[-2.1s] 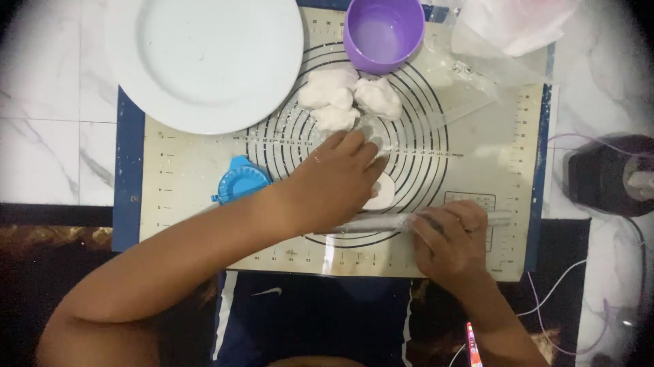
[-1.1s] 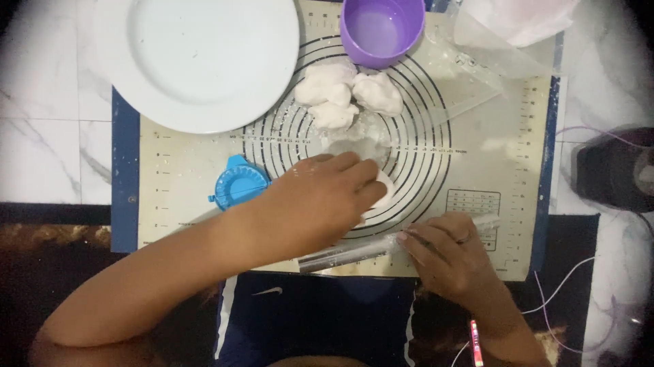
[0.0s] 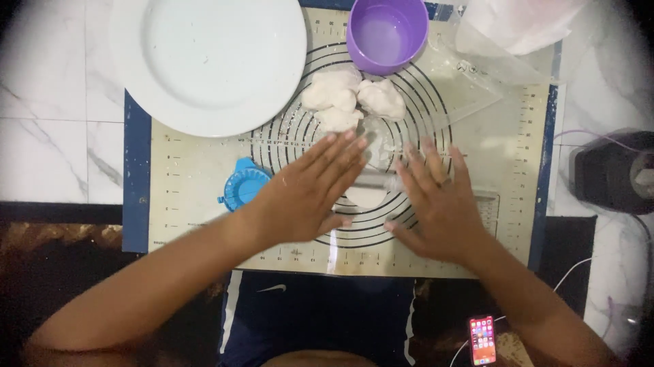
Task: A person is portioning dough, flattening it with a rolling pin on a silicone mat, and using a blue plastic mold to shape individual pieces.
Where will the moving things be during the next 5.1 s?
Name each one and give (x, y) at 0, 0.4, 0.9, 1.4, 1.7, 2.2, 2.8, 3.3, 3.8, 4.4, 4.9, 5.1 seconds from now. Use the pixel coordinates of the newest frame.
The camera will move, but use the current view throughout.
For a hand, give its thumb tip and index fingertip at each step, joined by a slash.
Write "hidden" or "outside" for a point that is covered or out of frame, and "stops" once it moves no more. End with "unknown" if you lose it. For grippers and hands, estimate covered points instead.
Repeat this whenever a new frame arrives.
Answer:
metal rolling pin: (399, 182) (397, 205) (400, 222) (399, 227) (399, 236) (402, 166) (403, 195) (406, 216) (407, 219) (404, 240) (401, 160) (399, 167)
left hand: (355, 220)/(363, 154) (345, 250)/(357, 201) (356, 181)/(365, 168) (358, 186)/(373, 180) (348, 210)/(371, 196) (348, 195)/(354, 131) (340, 259)/(351, 197) (352, 189)/(358, 170) (379, 185)/(374, 158) (359, 215)/(368, 196) (363, 189)/(373, 119) (360, 199)/(370, 128)
right hand: (384, 221)/(399, 163) (392, 255)/(396, 214) (403, 224)/(405, 216) (403, 228)/(405, 222) (403, 239)/(403, 230) (413, 179)/(404, 159) (390, 255)/(410, 193) (413, 225)/(408, 219) (410, 227)/(409, 220) (410, 249)/(404, 239) (411, 172)/(403, 157) (395, 191)/(402, 143)

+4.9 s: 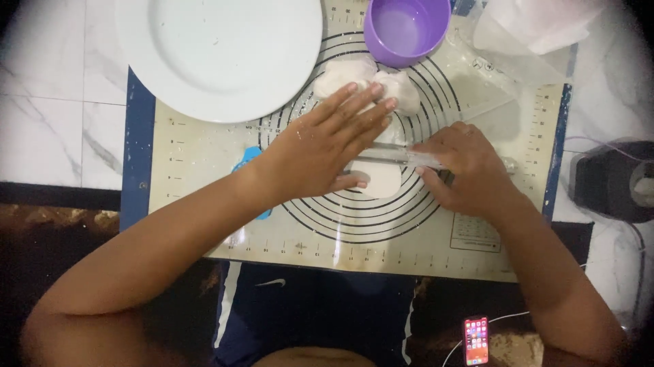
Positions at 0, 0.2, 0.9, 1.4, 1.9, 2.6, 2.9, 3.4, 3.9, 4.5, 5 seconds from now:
metal rolling pin: (411, 156) (409, 162) (415, 211) (417, 211) (411, 219) (416, 154) (416, 173) (410, 202) (410, 214) (412, 216) (411, 230)
flattened dough disc: (375, 176) (374, 177) (380, 178) (381, 179) (388, 183) (375, 174) (376, 176) (374, 172) (379, 176) (377, 178) (392, 189)
left hand: (372, 184)/(386, 112) (367, 194)/(381, 122) (364, 172)/(377, 150) (374, 166)/(380, 156) (370, 186)/(384, 179) (368, 187)/(384, 120) (360, 220)/(385, 156) (365, 215)/(380, 186) (371, 166)/(379, 158) (376, 158)/(371, 165) (358, 196)/(376, 188)
right hand: (419, 169)/(412, 153) (402, 188)/(413, 139) (414, 214)/(417, 208) (417, 215)/(411, 206) (413, 219)/(408, 215) (420, 171)/(412, 145) (390, 215)/(414, 151) (399, 229)/(412, 198) (405, 218)/(411, 206) (405, 221)/(412, 208) (410, 234)/(408, 223)

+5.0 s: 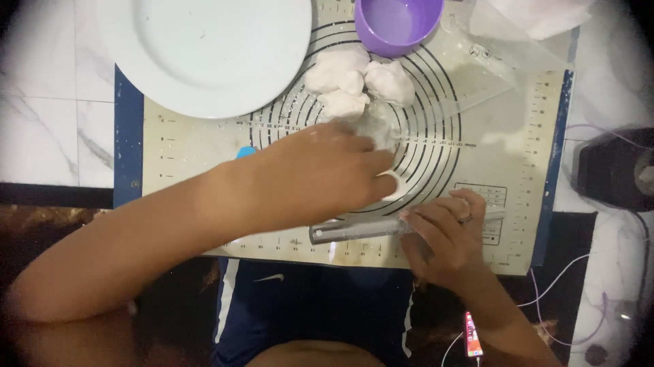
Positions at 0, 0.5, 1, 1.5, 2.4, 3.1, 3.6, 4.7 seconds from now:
metal rolling pin: (407, 223) (402, 159) (402, 190) (398, 213) (488, 108) (479, 121) stops
flattened dough disc: (386, 181) (362, 183) (361, 183) (360, 183) (360, 183) (361, 185) (365, 195) (364, 140)
blue plastic dumpling mold: (246, 155) (246, 155) (246, 155) (246, 155) (255, 189) (261, 156) (334, 99) (349, 118)
left hand: (352, 189)/(370, 181) (360, 186)/(378, 116) (342, 255)/(356, 183) (317, 267)/(335, 225) (250, 181)/(234, 163) (257, 156)/(241, 136) (322, 107)/(323, 81) (333, 125)/(347, 124)
right hand: (407, 227)/(404, 216) (403, 170)/(393, 152) (386, 236)/(395, 177) (402, 221)/(393, 212) (492, 119)/(486, 100) (364, 175)/(371, 156) (367, 201)/(365, 190) (362, 175)/(362, 152)

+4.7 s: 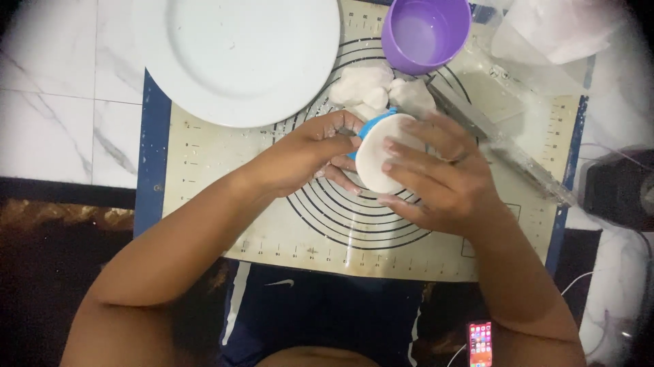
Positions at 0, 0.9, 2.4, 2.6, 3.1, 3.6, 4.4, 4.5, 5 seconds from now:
flattened dough disc: (388, 154) (394, 167) (407, 131) (404, 132) (402, 137) (382, 155) (354, 153) (356, 157) hidden
blue plastic dumpling mold: (374, 133) (377, 152) (388, 133) (384, 132) (385, 152) (369, 161) (358, 154) (360, 158) (361, 132)
left hand: (359, 138)/(370, 137) (363, 152)/(375, 150) (373, 173)/(387, 134) (377, 177)/(386, 142) (376, 173)/(369, 129) (378, 179)/(376, 147) (362, 171)/(367, 143) (363, 173)/(368, 147) (364, 150)/(363, 119)
right hand: (385, 189)/(388, 167) (418, 144)/(429, 135) (402, 138)/(401, 124) (411, 150)/(398, 123) (390, 178)/(394, 127) (377, 187)/(381, 140) (394, 170)/(399, 135) (390, 171)/(397, 146) (428, 144)/(430, 133)

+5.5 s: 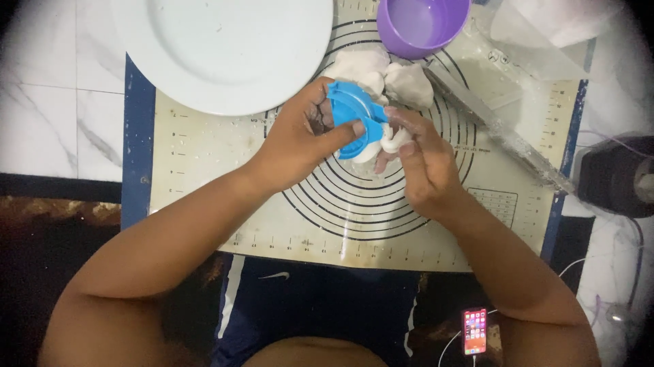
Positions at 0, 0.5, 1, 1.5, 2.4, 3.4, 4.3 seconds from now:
blue plastic dumpling mold: (357, 118) (355, 117) (345, 107) (314, 78) (304, 69) stops
small dough scrap: (391, 143) (386, 143) (371, 164) (421, 131) (440, 129) (436, 135) (442, 135)
left hand: (359, 130)/(357, 100) (361, 122)/(357, 100) (347, 104)/(342, 93) (317, 72)/(314, 61) (306, 61)/(301, 51) stops
right hand: (403, 140)/(387, 111) (368, 156)/(383, 120) (354, 158)/(365, 142) (415, 132)/(405, 131) (453, 95)/(426, 120) (471, 91)/(435, 133) (455, 98)/(446, 140)

